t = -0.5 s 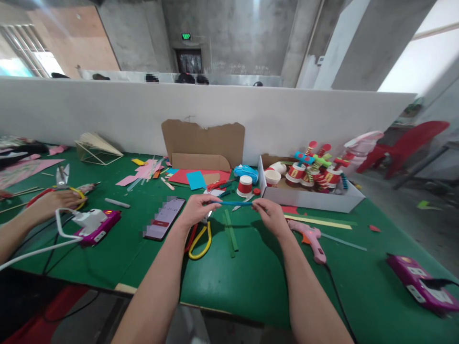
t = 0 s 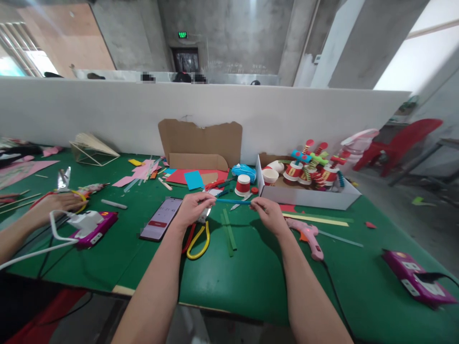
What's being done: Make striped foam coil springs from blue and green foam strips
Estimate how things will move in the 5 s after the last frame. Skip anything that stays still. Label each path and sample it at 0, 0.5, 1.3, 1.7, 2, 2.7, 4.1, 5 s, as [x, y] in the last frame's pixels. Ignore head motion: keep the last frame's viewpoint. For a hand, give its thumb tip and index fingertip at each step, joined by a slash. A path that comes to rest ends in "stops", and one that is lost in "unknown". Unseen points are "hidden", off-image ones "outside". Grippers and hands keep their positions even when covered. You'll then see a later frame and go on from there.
blue foam strip: [232, 202] [232, 212] [232, 222] [235, 226] [239, 222] [251, 212] [246, 202] [247, 200]
left hand: [215, 200]/[215, 204] [227, 207]/[230, 202] [243, 207]/[243, 218] [248, 212]/[247, 221] [250, 216]/[248, 225] [251, 221]/[248, 232] [232, 211]/[229, 222] [195, 238]/[196, 229]
right hand: [252, 203]/[250, 210] [247, 210]/[244, 213] [240, 202]/[236, 206] [241, 201]/[241, 208] [246, 199]/[245, 201] [262, 193]/[259, 196] [268, 192]/[267, 189] [249, 198]/[247, 198]

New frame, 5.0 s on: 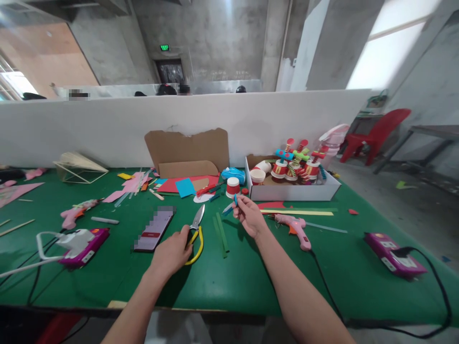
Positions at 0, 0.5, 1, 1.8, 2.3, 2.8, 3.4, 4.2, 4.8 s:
blue foam strip: [235, 201] [230, 210] [237, 198] [247, 198] [246, 199] [250, 199] [229, 227] [228, 222] [234, 202]
blue foam strip: hidden hidden hidden hidden hidden hidden [228, 220] [228, 219] [233, 199]
green foam strip: [219, 237] [219, 237] [219, 237] [219, 237] [219, 237] [219, 237] [219, 237] [219, 237] [227, 242]
red and yellow scissors: [192, 234] [187, 240] [210, 250] [217, 245] [219, 241] [217, 242] [188, 223] stops
left hand: [189, 243]/[190, 234] [203, 242]/[201, 224] [219, 262]/[228, 232] [225, 251]/[233, 226] [228, 241]/[232, 220] [229, 235]/[233, 224] [187, 228]/[185, 223] [216, 221]/[219, 223] [217, 225]/[222, 229]
right hand: [236, 198]/[235, 198] [237, 201]/[236, 198] [238, 198]/[237, 193] [241, 200]/[234, 193] [236, 203]/[231, 198] [239, 201]/[232, 199] [245, 194]/[243, 201] [230, 226]/[223, 213] [234, 209]/[231, 213]

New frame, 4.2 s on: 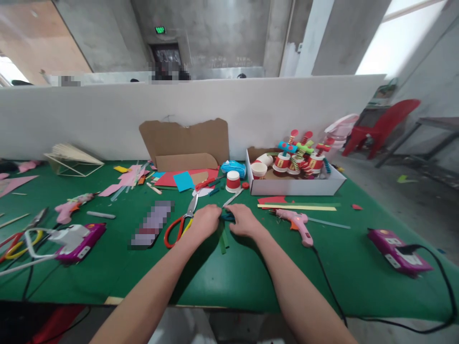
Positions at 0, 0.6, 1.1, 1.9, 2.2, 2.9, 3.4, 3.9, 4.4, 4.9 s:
blue foam strip: [227, 217] [234, 197] [229, 195] [234, 210] [235, 208] [224, 209] [211, 206] [224, 229] [226, 236] [233, 209]
blue foam strip: [227, 214] [233, 194] [229, 192] [233, 205] [233, 204] [226, 208] [260, 183] [305, 207] stops
green foam strip: [224, 237] [226, 235] [231, 217] [219, 222] [212, 222] [194, 206] [170, 208] [187, 224] [191, 238] [216, 207]
green foam strip: [222, 245] [227, 242] [230, 221] [225, 227] [220, 201] [224, 211] [255, 184] [273, 201] [273, 201] hidden
left hand: [215, 216]/[219, 218] [216, 220]/[222, 224] [225, 209]/[229, 206] [226, 207]/[224, 205] [223, 204]/[217, 208] [223, 201]/[216, 207] [204, 193]/[199, 200] [223, 208]/[216, 212] [228, 214]/[221, 216] [233, 197]/[227, 201]
right hand: [230, 221]/[222, 208] [234, 204]/[231, 208] [227, 202]/[226, 210] [222, 207]/[226, 209] [223, 206]/[227, 209] [232, 216]/[224, 209] [269, 191]/[261, 188] [232, 189]/[227, 194] [229, 200]/[223, 208] [229, 201]/[226, 197]

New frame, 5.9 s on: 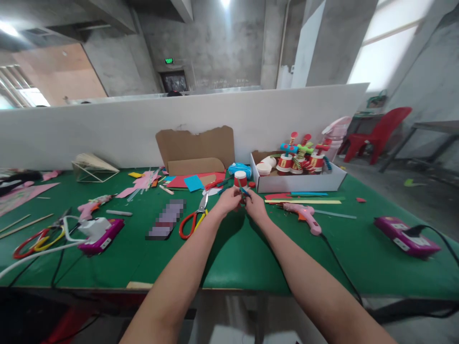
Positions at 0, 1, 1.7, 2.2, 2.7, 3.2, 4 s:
blue foam strip: [245, 195] [249, 217] [252, 210] [243, 221] stops
green foam strip: [241, 193] [238, 193] [227, 204] [222, 213] [227, 217] [225, 211] [224, 211]
pink hot glue gun: [304, 214] [304, 214] [304, 214] [301, 209] [297, 204] [258, 182] [253, 187]
left hand: [236, 197]/[240, 196] [228, 193]/[231, 191] [228, 183]/[228, 188] [235, 191]/[234, 195] [241, 196]/[241, 201] [235, 192]/[235, 196] [228, 194]/[232, 197]
right hand: [246, 196]/[240, 195] [241, 189]/[237, 197] [241, 191]/[237, 196] [280, 198]/[282, 201] [299, 213]/[301, 213] [251, 188]/[254, 188] [250, 196]/[251, 191]

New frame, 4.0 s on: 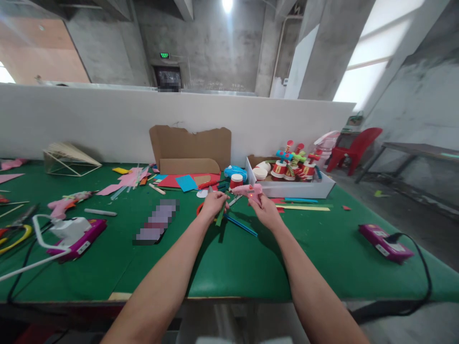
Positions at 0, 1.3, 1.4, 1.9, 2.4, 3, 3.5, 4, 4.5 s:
pink hot glue gun: [251, 191] [251, 191] [251, 192] [251, 191] [251, 192] [251, 192] [252, 191] [266, 190] [297, 216]
right hand: [249, 199]/[249, 195] [250, 200]/[249, 194] [249, 200]/[249, 195] [249, 200]/[249, 195] [249, 200]/[249, 194] [249, 200]/[250, 195] [251, 199]/[251, 199] [262, 197]/[262, 200] [299, 218]/[303, 226]

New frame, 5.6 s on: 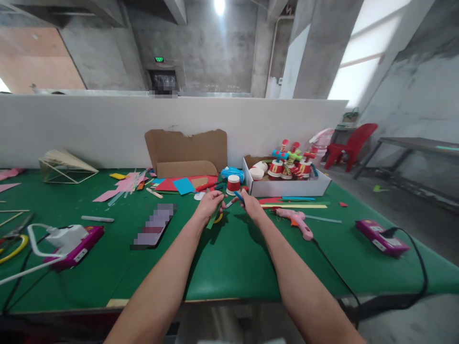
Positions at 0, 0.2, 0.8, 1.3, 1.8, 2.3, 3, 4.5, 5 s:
green foam strip: [214, 216] [213, 220] [216, 221] [217, 222] [216, 223] [217, 223] [217, 224] [225, 205] [227, 204]
left hand: [226, 194]/[226, 198] [228, 195]/[227, 199] [234, 196]/[231, 198] [235, 197]/[233, 198] [235, 197]/[233, 198] [235, 198]/[234, 198] [236, 197]/[235, 198] [235, 196]/[233, 201] [237, 200]/[236, 203]

